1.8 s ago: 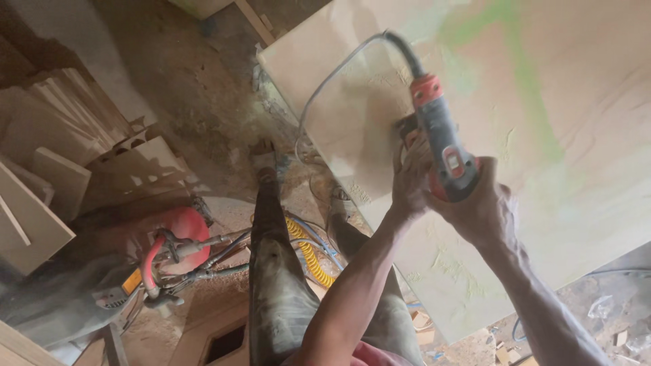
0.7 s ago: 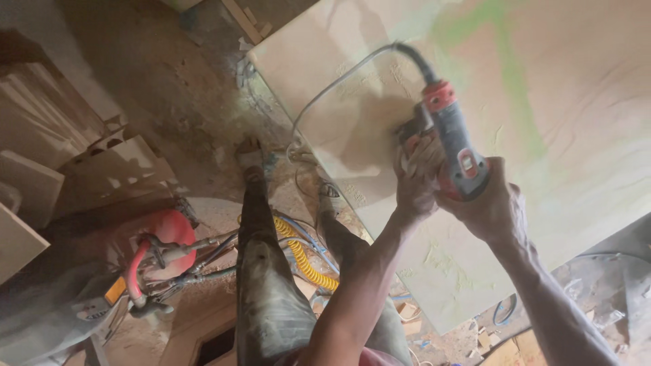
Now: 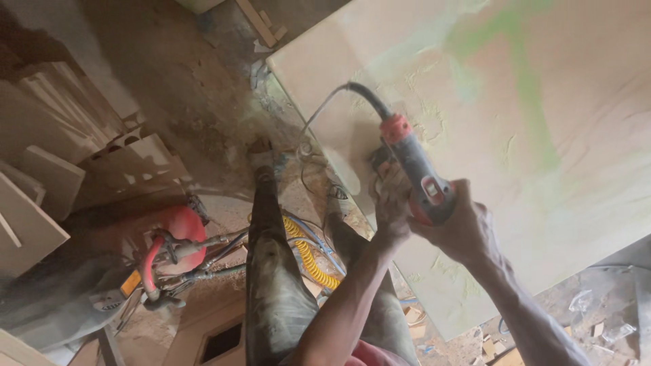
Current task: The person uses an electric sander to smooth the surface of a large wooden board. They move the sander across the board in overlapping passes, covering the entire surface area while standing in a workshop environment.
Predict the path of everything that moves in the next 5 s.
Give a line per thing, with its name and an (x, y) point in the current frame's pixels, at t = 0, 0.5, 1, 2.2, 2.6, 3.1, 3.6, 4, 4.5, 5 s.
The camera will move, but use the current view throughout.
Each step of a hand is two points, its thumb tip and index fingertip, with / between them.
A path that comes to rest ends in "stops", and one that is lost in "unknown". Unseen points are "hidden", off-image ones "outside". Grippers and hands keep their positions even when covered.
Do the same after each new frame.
red and gray corded electric sander: (415, 171) (407, 161) (405, 139) (403, 87) (402, 82) (408, 97) (414, 100) (406, 56) (406, 75) (399, 93)
left hand: (422, 183)/(416, 176) (408, 176)/(410, 163) (397, 152)/(404, 135) (396, 119)/(400, 99) (411, 98)/(397, 101) (401, 129)/(403, 109) (408, 126)/(412, 107) (386, 79)/(396, 56) (383, 117)/(396, 89) (383, 124)/(390, 100)
right hand: (405, 227)/(447, 194) (395, 218)/(439, 189) (393, 197)/(435, 167) (385, 156)/(431, 127) (383, 153)/(428, 127) (381, 162)/(428, 142) (370, 148)/(420, 148) (362, 116)/(410, 116) (367, 123)/(418, 127) (360, 132)/(407, 140)

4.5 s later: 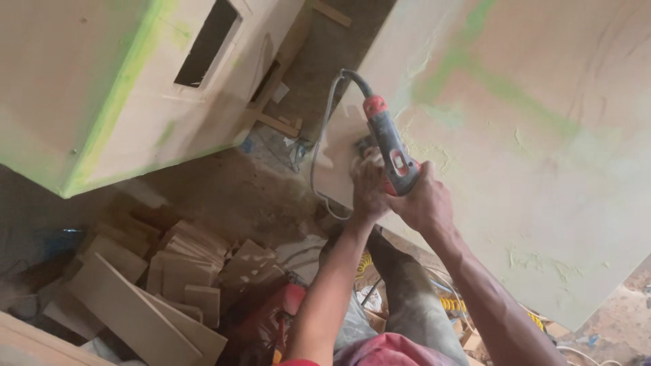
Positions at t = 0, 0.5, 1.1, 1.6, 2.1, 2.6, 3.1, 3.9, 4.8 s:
red and gray corded electric sander: (388, 149) (387, 170) (381, 174) (398, 193) (436, 172) (391, 172) (381, 165) (374, 195) (437, 185)
left hand: (389, 178)/(387, 158) (387, 194)/(383, 175) (368, 199)/(378, 179) (381, 210)/(395, 192) (411, 197)/(430, 171) (380, 204)/(383, 183) (373, 190)/(377, 169) (346, 220)/(365, 203) (411, 212)/(422, 172)
right hand: (375, 202)/(414, 183) (371, 213)/(409, 197) (351, 201)/(392, 204) (361, 200)/(402, 221) (395, 187)/(435, 202) (359, 202)/(400, 206) (352, 198)/(390, 201) (334, 192)/(371, 221) (444, 236)/(453, 191)

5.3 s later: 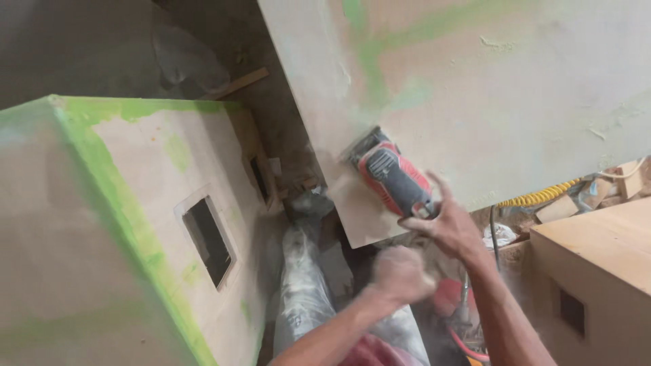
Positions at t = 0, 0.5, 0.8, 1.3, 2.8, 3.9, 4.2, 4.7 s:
red and gray corded electric sander: (395, 180) (399, 167) (395, 156) (393, 153) (383, 165) (379, 165) (393, 144) (388, 149)
left hand: (433, 252)/(419, 252) (426, 158)/(420, 144) (419, 140)/(413, 136) (416, 139)/(414, 133) (409, 148)/(407, 143) (405, 148)/(401, 141) (422, 123)/(418, 116) (421, 132)/(417, 125)
right hand: (396, 229)/(428, 173) (389, 217)/(411, 197) (400, 212)/(420, 192) (393, 207)/(421, 198) (391, 204)/(418, 200) (389, 192)/(415, 198) (400, 175)/(424, 180) (392, 186)/(417, 190)

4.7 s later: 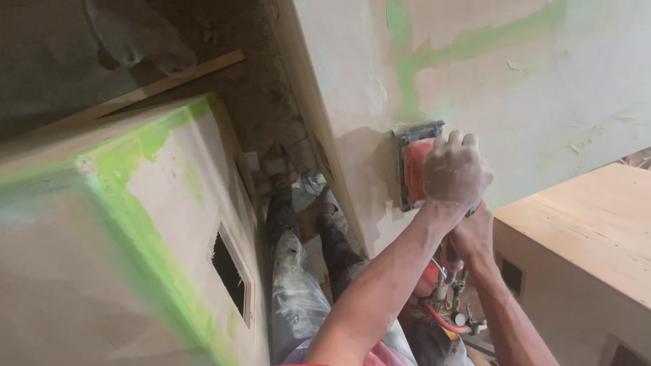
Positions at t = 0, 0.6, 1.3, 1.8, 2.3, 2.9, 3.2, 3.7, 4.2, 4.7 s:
red and gray corded electric sander: (430, 173) (431, 190) (434, 184) (425, 231) (427, 227) (426, 203) (466, 174) (446, 158) (447, 101) (455, 127)
left hand: (471, 162)/(469, 155) (465, 183)/(464, 177) (473, 176)/(472, 170) (451, 221)/(446, 220) (454, 222)/(451, 218) (445, 189)/(442, 188) (493, 153)/(483, 155) (472, 150)/(470, 144) (407, 131)/(405, 111) (421, 136)/(420, 122)
right hand: (435, 210)/(452, 211) (431, 231)/(447, 218) (435, 237)/(447, 211) (431, 276)/(439, 257) (423, 276)/(438, 253) (415, 248)/(429, 220) (445, 216)/(455, 205) (437, 205)/(449, 186) (461, 125)/(437, 72) (433, 146)/(416, 108)

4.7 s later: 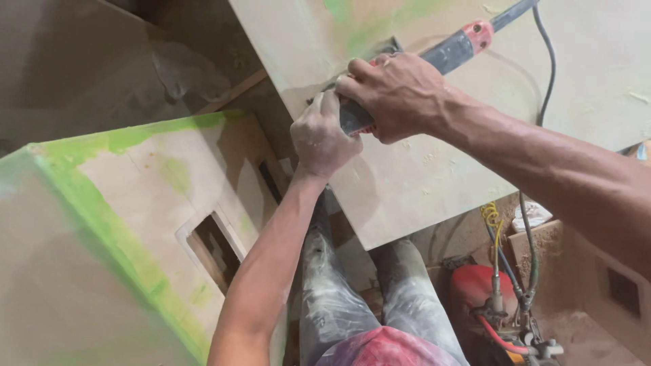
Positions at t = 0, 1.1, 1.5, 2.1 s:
red and gray corded electric sander: (384, 91) (389, 77) (405, 80) (395, 83)
left hand: (348, 107)/(336, 92) (348, 107)/(337, 77) (356, 107)/(352, 82) (352, 118)/(348, 91)
right hand: (369, 117)/(338, 80) (372, 105)/(351, 75) (381, 109)/(357, 75) (382, 113)/(359, 83)

